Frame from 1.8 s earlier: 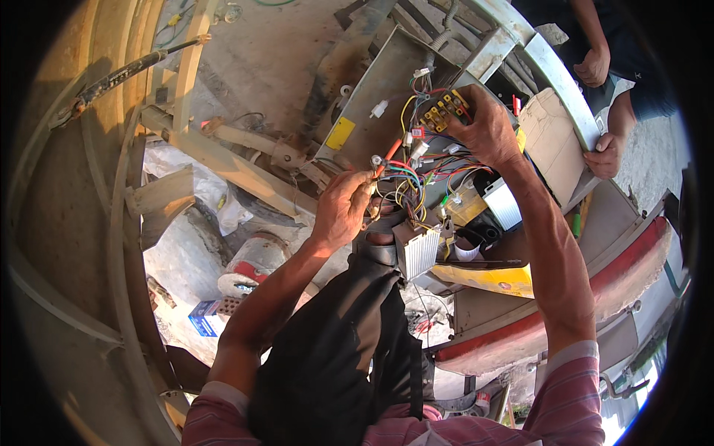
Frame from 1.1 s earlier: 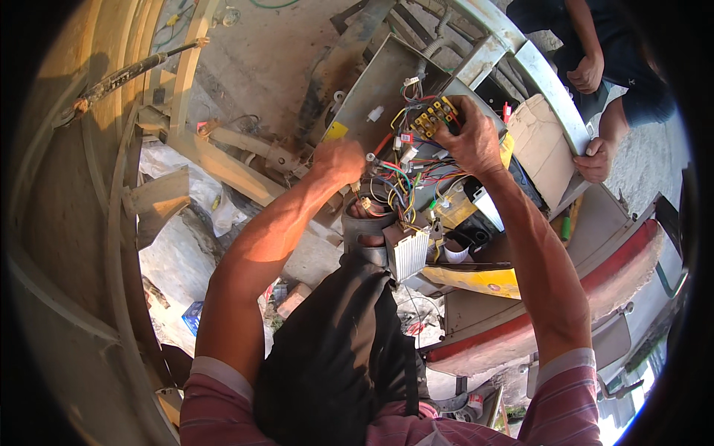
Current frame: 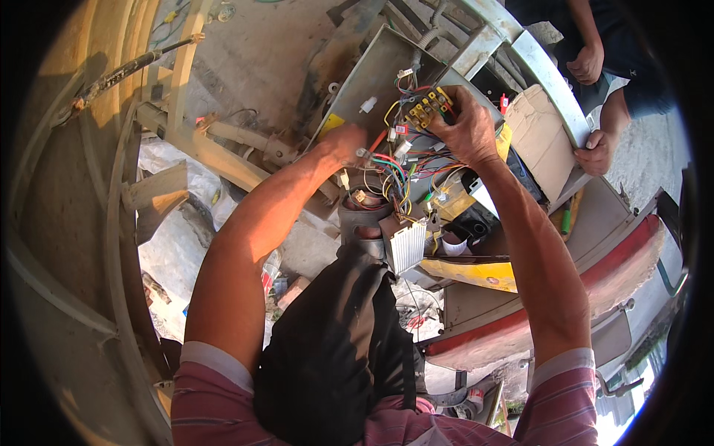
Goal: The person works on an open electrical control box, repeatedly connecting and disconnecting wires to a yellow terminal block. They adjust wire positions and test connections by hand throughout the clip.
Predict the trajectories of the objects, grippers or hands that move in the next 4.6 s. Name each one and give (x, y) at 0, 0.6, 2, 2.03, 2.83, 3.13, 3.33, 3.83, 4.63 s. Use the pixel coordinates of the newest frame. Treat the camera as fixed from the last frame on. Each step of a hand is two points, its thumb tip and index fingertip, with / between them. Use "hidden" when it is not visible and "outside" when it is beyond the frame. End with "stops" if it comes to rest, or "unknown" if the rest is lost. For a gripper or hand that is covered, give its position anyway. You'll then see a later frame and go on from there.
left hand: (358, 159)/(352, 150) (356, 157)/(352, 154) (354, 153)/(354, 141) (354, 153)/(354, 139) (378, 117)/(377, 114) (417, 116)/(412, 110) (419, 114)/(411, 112) (420, 112)/(414, 108) (419, 115)/(416, 108)

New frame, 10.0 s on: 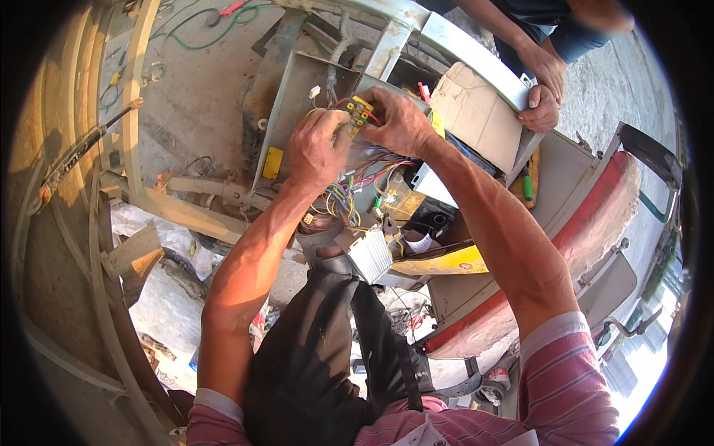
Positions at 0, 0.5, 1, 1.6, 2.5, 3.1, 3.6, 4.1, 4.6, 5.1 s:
thin yellow wire: hidden (313, 112) (322, 125) (324, 115) (332, 121) (330, 120) (327, 119) stops
left hand: (344, 126)/(340, 119) (309, 119)/(304, 109) (312, 133)/(316, 128) (321, 119)/(326, 117) (331, 125)/(329, 123) (331, 124)/(328, 123) (319, 121)/(316, 113) (340, 123)/(329, 105) stops
right hand: (366, 128)/(361, 104) (368, 128)/(362, 104) (367, 130)/(363, 103) (366, 131)/(362, 109) (368, 130)/(362, 107) (366, 132)/(363, 108) (367, 131)/(362, 107) (365, 132)/(362, 112) (392, 113)/(388, 91) (397, 119)/(399, 103)

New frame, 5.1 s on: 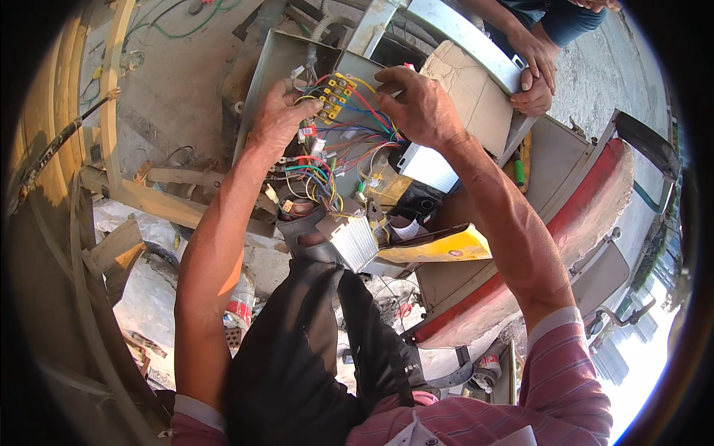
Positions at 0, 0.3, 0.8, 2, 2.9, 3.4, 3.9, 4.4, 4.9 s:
thick yellow lead wire: (364, 83) (363, 86) (359, 85) hidden hidden (350, 117) stops
right hand: (381, 98)/(384, 82) (373, 112)/(370, 99) (370, 98)/(373, 87) (354, 123)/(366, 114) (360, 114)/(358, 89) (362, 118)/(353, 103) (362, 121)/(356, 111) (358, 118)/(351, 102) (352, 124)/(354, 108)

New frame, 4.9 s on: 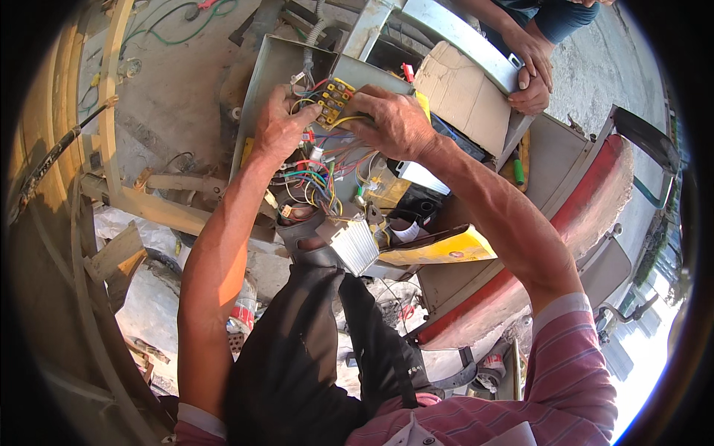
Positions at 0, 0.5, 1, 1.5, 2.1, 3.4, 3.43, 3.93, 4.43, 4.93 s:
left hand: (317, 106)/(305, 93) (319, 108)/(307, 94) (320, 107)/(308, 94) (320, 109)/(308, 94) (317, 110)/(300, 98) (262, 157)/(264, 152) (264, 159)/(266, 154) (280, 173)/(272, 170) (270, 171)/(265, 170) (268, 174)/(262, 170)
right hand: (349, 127)/(351, 112) (346, 121)/(348, 116) (342, 123)/(349, 120) (339, 126)/(350, 121) (341, 119)/(362, 99) (344, 118)/(360, 103) (344, 118)/(360, 103) (343, 117)/(359, 103) (336, 123)/(347, 110) (336, 122)/(346, 109)

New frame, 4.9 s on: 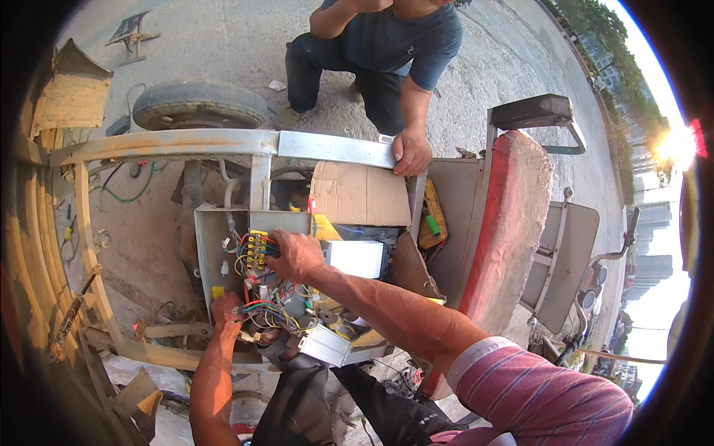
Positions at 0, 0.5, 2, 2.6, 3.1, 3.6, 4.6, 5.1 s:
yellow terminal block: (257, 250) (257, 250) (266, 240) (269, 239) (268, 239) (267, 240) (259, 244) (258, 245)
yellow plastic cover plate: (218, 292) (218, 292) (218, 292) (218, 292) (219, 290) (225, 266) stops
left hand: (241, 308)/(235, 307) (246, 307)/(236, 299) (213, 315)/(217, 307) (232, 304)/(228, 305) (247, 288)/(232, 287) (236, 300)/(232, 289) (242, 306)/(240, 305) (236, 305)/(234, 305)
right hand: (270, 258)/(275, 244) (268, 259)/(275, 243) (275, 251)/(283, 233) (277, 248)/(285, 230) (276, 250)/(285, 234) (275, 250)/(284, 233) (271, 254)/(276, 235) (270, 254)/(273, 236)

